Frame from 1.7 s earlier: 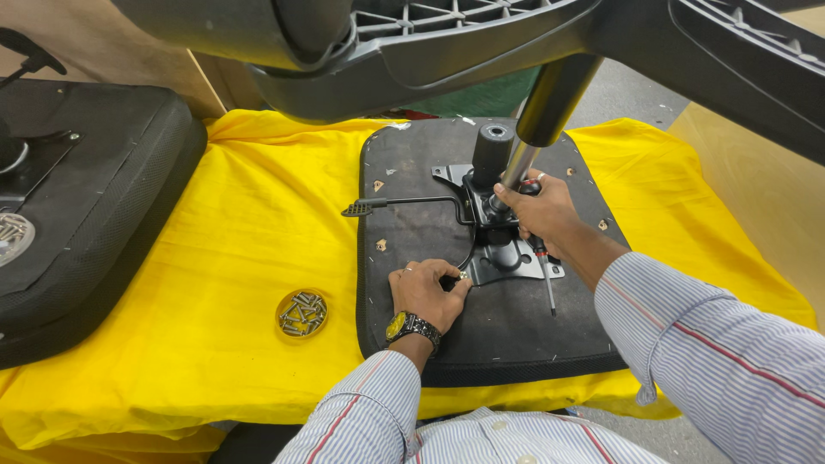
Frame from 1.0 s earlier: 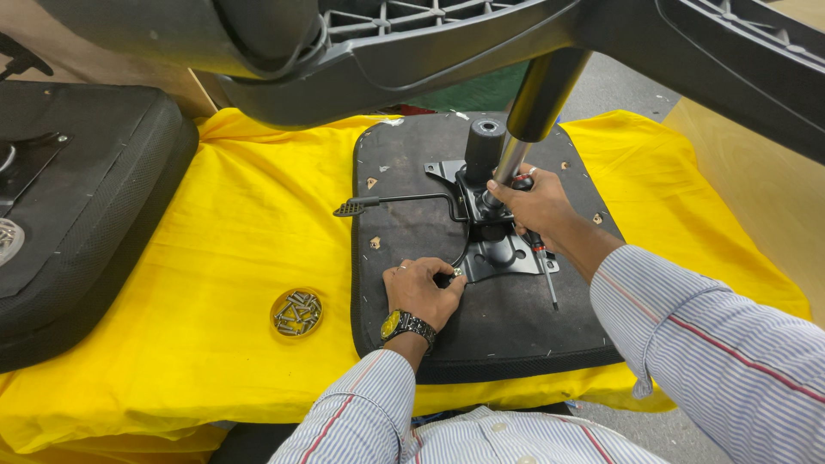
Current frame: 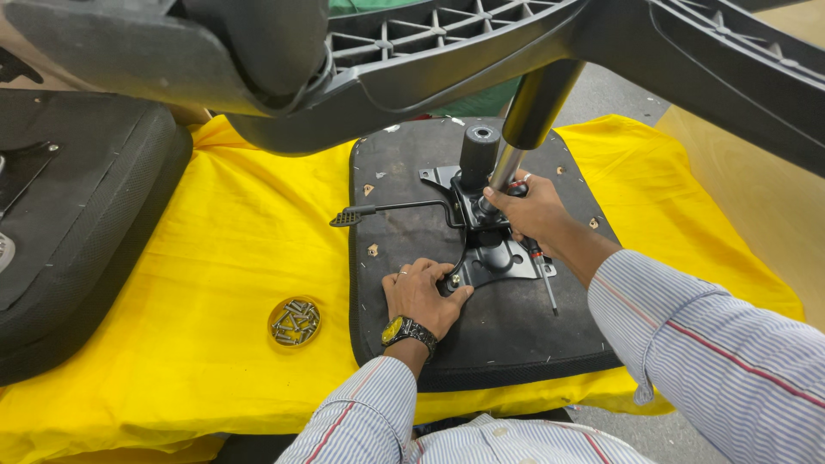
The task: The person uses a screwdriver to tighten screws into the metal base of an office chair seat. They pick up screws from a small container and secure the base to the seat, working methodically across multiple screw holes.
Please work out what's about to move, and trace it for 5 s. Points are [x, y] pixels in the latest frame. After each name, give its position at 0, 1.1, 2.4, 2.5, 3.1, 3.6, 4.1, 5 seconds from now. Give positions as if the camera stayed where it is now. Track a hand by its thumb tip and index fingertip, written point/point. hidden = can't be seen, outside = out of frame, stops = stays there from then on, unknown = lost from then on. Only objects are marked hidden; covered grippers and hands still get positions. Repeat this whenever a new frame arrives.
red and black screwdriver: [531, 244] [535, 248] [538, 250] [537, 251] [561, 264] [534, 246] [518, 254] [529, 234]
left hand: [471, 291]/[452, 272] [468, 291]/[451, 272] [467, 293]/[450, 277] [468, 293]/[451, 277] [470, 295]/[453, 273] [481, 311]/[454, 271] [493, 400]/[454, 273] [484, 390]/[466, 281]
right hand: [485, 190]/[489, 189] [485, 200]/[489, 191] [486, 203]/[491, 195] [488, 206]/[492, 199] [515, 246]/[529, 246] [511, 268]/[532, 246] [481, 300]/[526, 240] [530, 256]/[530, 232]

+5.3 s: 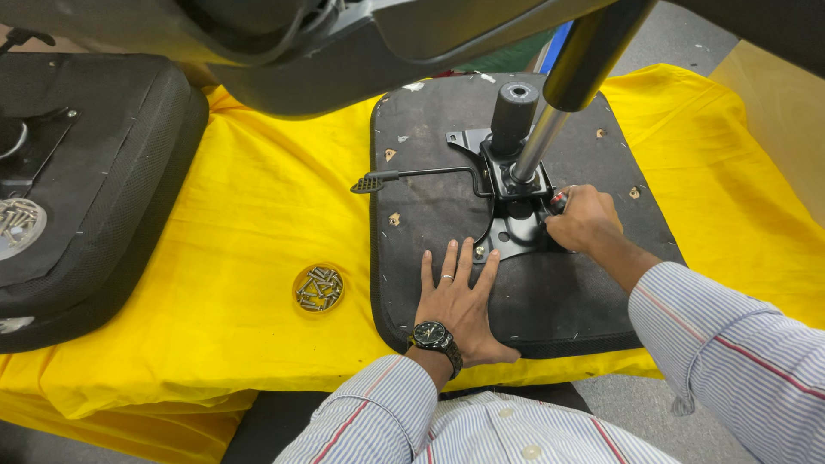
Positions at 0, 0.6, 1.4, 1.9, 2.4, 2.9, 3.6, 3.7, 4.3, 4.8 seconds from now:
red and black screwdriver: [559, 201] [562, 201] [562, 198] [562, 197] [560, 206] [554, 205] [528, 201] [525, 202] [525, 201] [515, 203]
right hand: [552, 224]/[561, 200] [548, 220]/[560, 198] [562, 219]/[556, 200] [562, 222]/[556, 201] [550, 227]/[564, 203] [555, 188]/[577, 149] [524, 180]/[549, 140] [520, 184]/[544, 142] [521, 182]/[544, 142] [498, 201]/[532, 158]

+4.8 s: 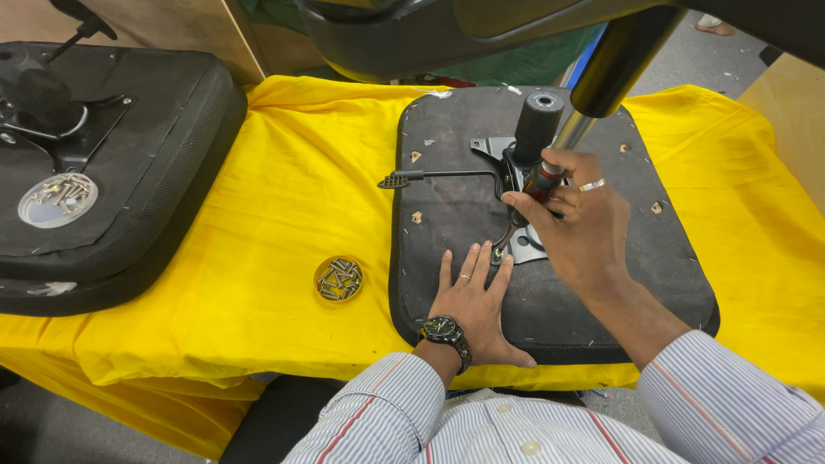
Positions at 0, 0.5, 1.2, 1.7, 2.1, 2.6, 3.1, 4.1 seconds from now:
left hand: [528, 373]/[504, 260] [527, 373]/[503, 260] [529, 372]/[499, 259] [529, 372]/[501, 258] [527, 373]/[501, 259] [528, 373]/[500, 259] [527, 370]/[499, 259] [501, 261]/[492, 255]
right hand: [513, 199]/[547, 159] [524, 190]/[551, 149] [529, 193]/[560, 152] [525, 193]/[558, 156] [522, 199]/[555, 161] [520, 199]/[554, 161] [515, 203]/[548, 165] [509, 198]/[539, 159]

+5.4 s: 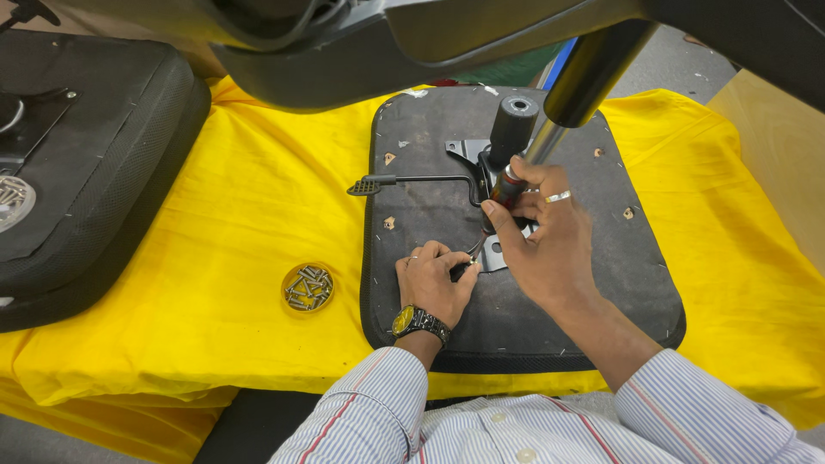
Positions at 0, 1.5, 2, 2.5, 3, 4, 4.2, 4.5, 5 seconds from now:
right hand: [490, 210]/[517, 168] [492, 203]/[519, 163] [496, 207]/[517, 168] [507, 217]/[526, 182] [488, 222]/[508, 182] [504, 212]/[525, 163] [490, 215]/[506, 170] [493, 214]/[510, 171] [491, 213]/[516, 172]

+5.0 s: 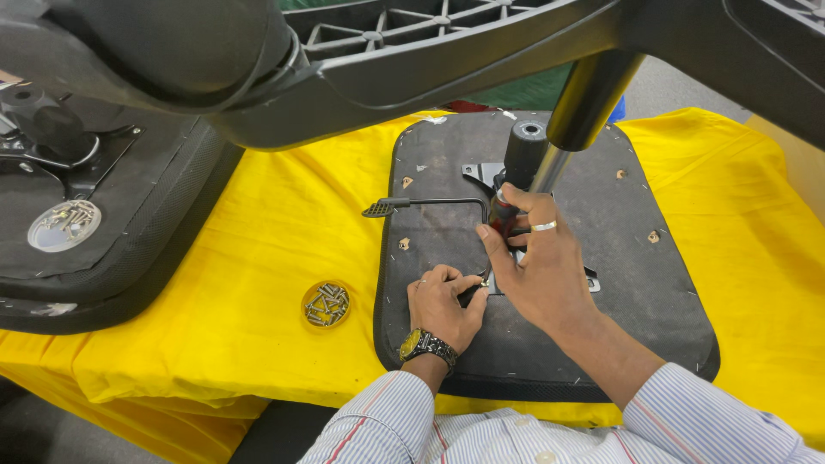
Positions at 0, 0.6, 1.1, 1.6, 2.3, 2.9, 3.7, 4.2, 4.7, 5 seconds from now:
red and black screwdriver: [498, 223] [499, 224] [505, 227] [506, 227] [504, 232] [495, 233] [489, 238] [501, 230] [488, 230] [497, 226]
right hand: [487, 233]/[510, 192] [489, 235]/[507, 194] [494, 231]/[517, 193] [497, 232]/[519, 195] [488, 241]/[513, 207] [483, 237]/[504, 203] [478, 249]/[499, 213] [489, 238]/[515, 202] [480, 239]/[497, 200] [491, 233]/[508, 191]

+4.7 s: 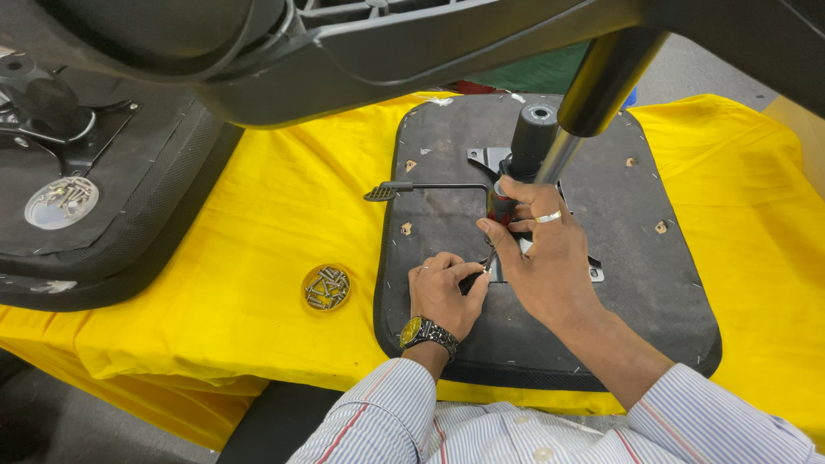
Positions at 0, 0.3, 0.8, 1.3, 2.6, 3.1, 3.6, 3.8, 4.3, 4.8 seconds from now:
red and black screwdriver: [498, 217] [507, 212] [511, 212] [511, 211] [526, 217] [523, 221] [523, 220] [523, 217] [521, 206] [517, 209]
right hand: [489, 226]/[508, 185] [500, 220]/[520, 176] [508, 212]/[528, 170] [506, 213]/[524, 176] [516, 225]/[545, 185] [509, 230]/[543, 190] [510, 227]/[543, 186] [515, 219]/[547, 175] [516, 212]/[538, 166] [511, 214]/[533, 172]

